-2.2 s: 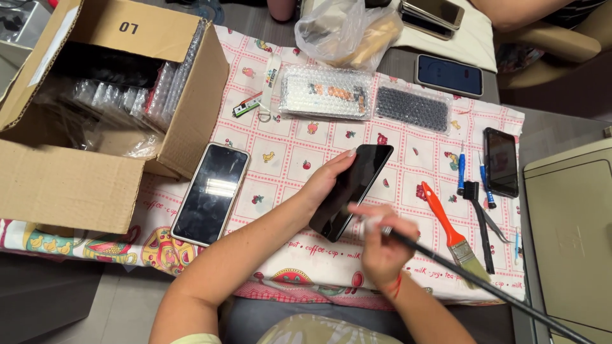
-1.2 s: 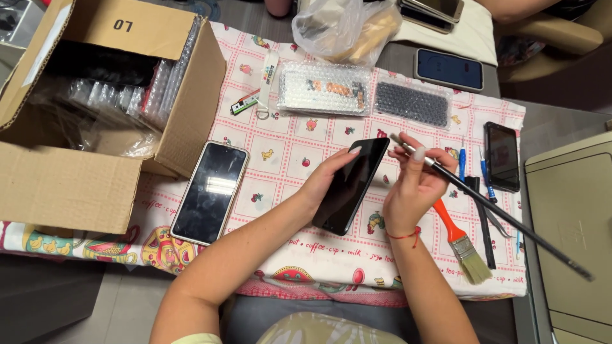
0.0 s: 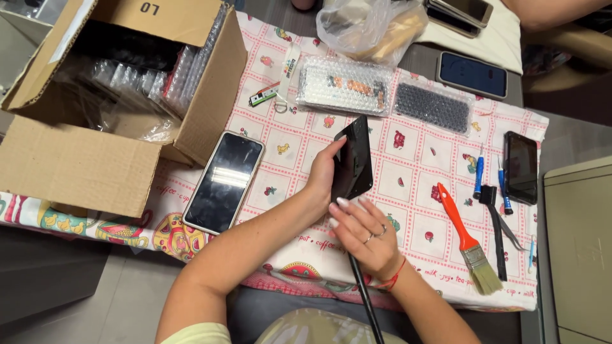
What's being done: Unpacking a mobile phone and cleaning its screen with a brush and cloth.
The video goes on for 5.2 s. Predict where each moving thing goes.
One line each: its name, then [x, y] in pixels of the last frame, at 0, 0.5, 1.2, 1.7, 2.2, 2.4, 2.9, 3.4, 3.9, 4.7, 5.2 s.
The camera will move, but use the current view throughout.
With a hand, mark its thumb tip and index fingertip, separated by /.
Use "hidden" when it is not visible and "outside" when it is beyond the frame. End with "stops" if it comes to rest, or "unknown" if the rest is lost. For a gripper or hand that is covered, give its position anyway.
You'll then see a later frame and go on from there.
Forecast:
black smartphone: [352, 161] [351, 158] [413, 162] [423, 168] [399, 183] [404, 180] [394, 169] [398, 171] [394, 172] stops
long thin black brush: [361, 285] [364, 281] [555, 236] [571, 209] [539, 212] [529, 229] [472, 276] [488, 271] [462, 253] [463, 248] [448, 283]
left hand: [347, 140]/[356, 147] [339, 138]/[344, 140] [389, 172]/[379, 145] [389, 163]/[418, 172] [379, 158]/[421, 191] [383, 162]/[424, 185] [382, 152]/[410, 165] [386, 157]/[406, 172] [383, 155]/[407, 172] [380, 152]/[407, 167] [378, 156]/[398, 168]
right hand: [329, 231]/[328, 224] [335, 227]/[330, 220] [497, 190]/[495, 192] [499, 159]/[497, 159] [458, 163]/[460, 163] [457, 173]/[461, 169] [410, 207]/[391, 210] [403, 199]/[400, 217] [424, 192]/[419, 201] [424, 203]/[415, 219] [388, 225]/[388, 230]

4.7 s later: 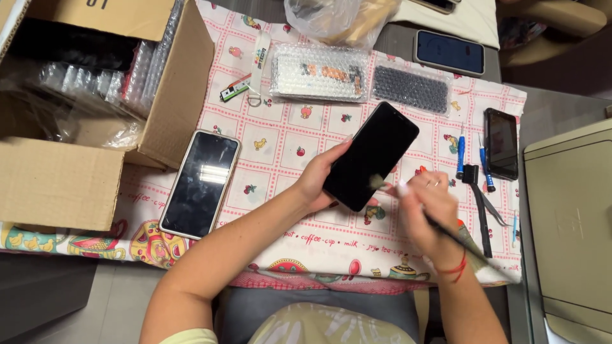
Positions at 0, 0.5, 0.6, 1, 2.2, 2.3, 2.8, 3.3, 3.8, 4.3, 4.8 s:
black smartphone: [371, 157] [372, 160] [376, 163] [377, 170] [385, 186] [384, 182] [386, 189] [384, 186] [376, 163] [380, 169] [383, 176]
long thin black brush: [445, 231] [432, 268] [469, 240] [464, 208] [482, 247] [481, 244] [483, 243] [482, 239] [413, 281] [482, 244] [466, 246]
left hand: [357, 140]/[386, 153] [356, 144]/[378, 155] [364, 143]/[391, 163] [373, 149]/[397, 173] [380, 166]/[402, 191] [379, 165]/[403, 189] [381, 170]/[404, 190] [381, 166]/[400, 189] [356, 146]/[390, 159] [367, 149]/[395, 173] [367, 156]/[397, 182]
right hand: [404, 190]/[397, 206] [370, 214]/[370, 219] [414, 176]/[410, 186] [428, 144]/[416, 154] [449, 154]/[427, 159] [453, 163]/[432, 168] [449, 157]/[428, 160] [450, 155]/[430, 160] [379, 226]/[375, 235] [445, 163]/[429, 169] [447, 159]/[436, 165]

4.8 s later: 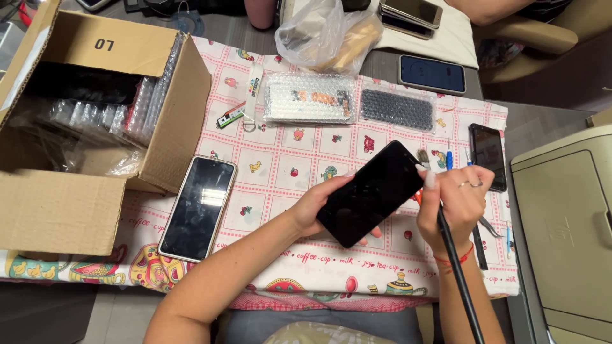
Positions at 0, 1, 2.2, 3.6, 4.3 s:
black smartphone: [371, 193] [368, 187] [365, 189] [353, 164] [355, 184]
long thin black brush: [453, 258] [453, 254] [421, 261] [439, 199] [448, 205]
wide orange-handled paintbrush: [418, 197] [418, 197] [418, 197] [418, 197] [509, 217]
left hand: [355, 175]/[386, 198] [350, 167]/[382, 192] [342, 163]/[378, 167] [334, 155]/[368, 154] [341, 160]/[379, 174]
right hand: [430, 175]/[421, 181] [428, 179]/[421, 189] [382, 186]/[384, 191] [453, 221]/[463, 215] [481, 211]/[489, 218]

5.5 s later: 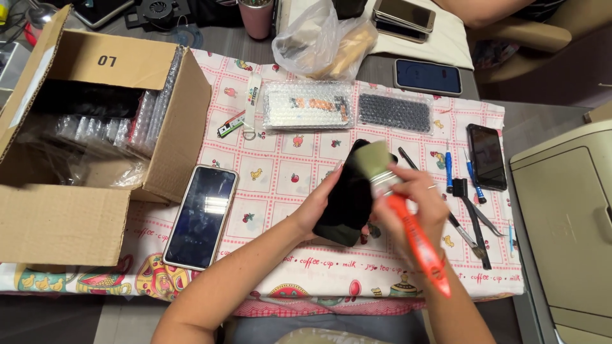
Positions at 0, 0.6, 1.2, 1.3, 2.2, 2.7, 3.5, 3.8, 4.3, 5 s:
black smartphone: [350, 194] [350, 189] [343, 182] [342, 181] [341, 186] [348, 195] [348, 193] [353, 198] [354, 200] [349, 195]
wide orange-handled paintbrush: [404, 218] [368, 242] [344, 281] [344, 290] [373, 259] [405, 196] [391, 215] [388, 227] [391, 226] [372, 224]
left hand: [346, 177]/[378, 190] [337, 167]/[369, 176] [323, 160]/[366, 169] [323, 159]/[364, 166] [324, 161]/[366, 169] [337, 166]/[373, 186] [337, 168]/[370, 184] [343, 175]/[368, 174] [344, 181]/[372, 176] [333, 174]/[357, 167]
right hand: [380, 193]/[392, 193] [343, 220]/[360, 219] [322, 257]/[339, 263] [321, 269]/[337, 269] [351, 237]/[360, 237] [383, 162]/[390, 169] [371, 191]/[372, 188] [378, 196]/[380, 196] [381, 196]/[382, 196] [361, 199]/[363, 188]

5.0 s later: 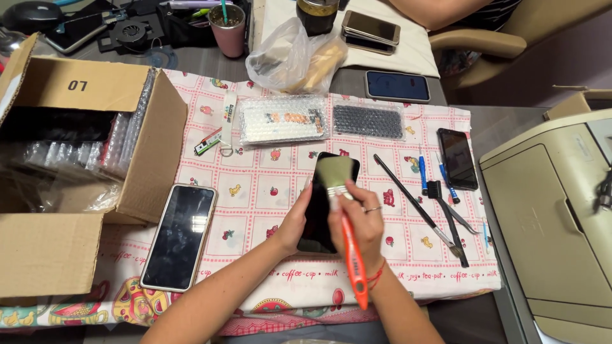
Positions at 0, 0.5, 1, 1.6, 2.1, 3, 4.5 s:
black smartphone: [327, 203] [327, 200] [323, 195] [318, 189] [316, 187] [309, 179] [324, 191]
wide orange-handled paintbrush: [347, 229] [326, 247] [328, 255] [327, 261] [331, 268] [342, 273] [354, 257]
left hand: [310, 183]/[334, 175] [312, 179]/[350, 194] [307, 176]/[343, 187] [300, 171]/[338, 179] [296, 169]/[336, 174] [284, 162]/[329, 167] [304, 167]/[342, 181]
right hand: [336, 206]/[338, 195] [318, 220]/[319, 210] [319, 227]/[319, 218] [315, 237]/[317, 225] [320, 243]/[319, 233] [330, 247]/[329, 241] [317, 243]/[321, 246]

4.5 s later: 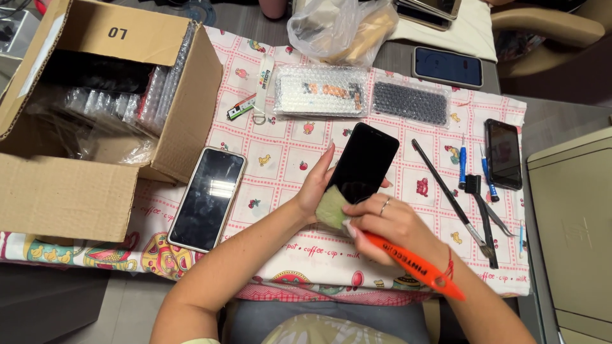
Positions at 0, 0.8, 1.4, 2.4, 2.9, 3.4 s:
black smartphone: [360, 174] [355, 188] [356, 183] stops
wide orange-handled paintbrush: [387, 247] [430, 175] [423, 192] [463, 193] [443, 194] [410, 215]
left hand: [341, 146]/[379, 165] [350, 152]/[386, 170] [347, 151]/[384, 172] [348, 152]/[392, 174] [344, 148]/[385, 170] [345, 152]/[376, 161]
right hand: [349, 226]/[352, 230] [393, 152]/[395, 159] [391, 171]/[396, 176] [426, 160]/[423, 176] [407, 169]/[411, 178] [386, 195]/[389, 202]

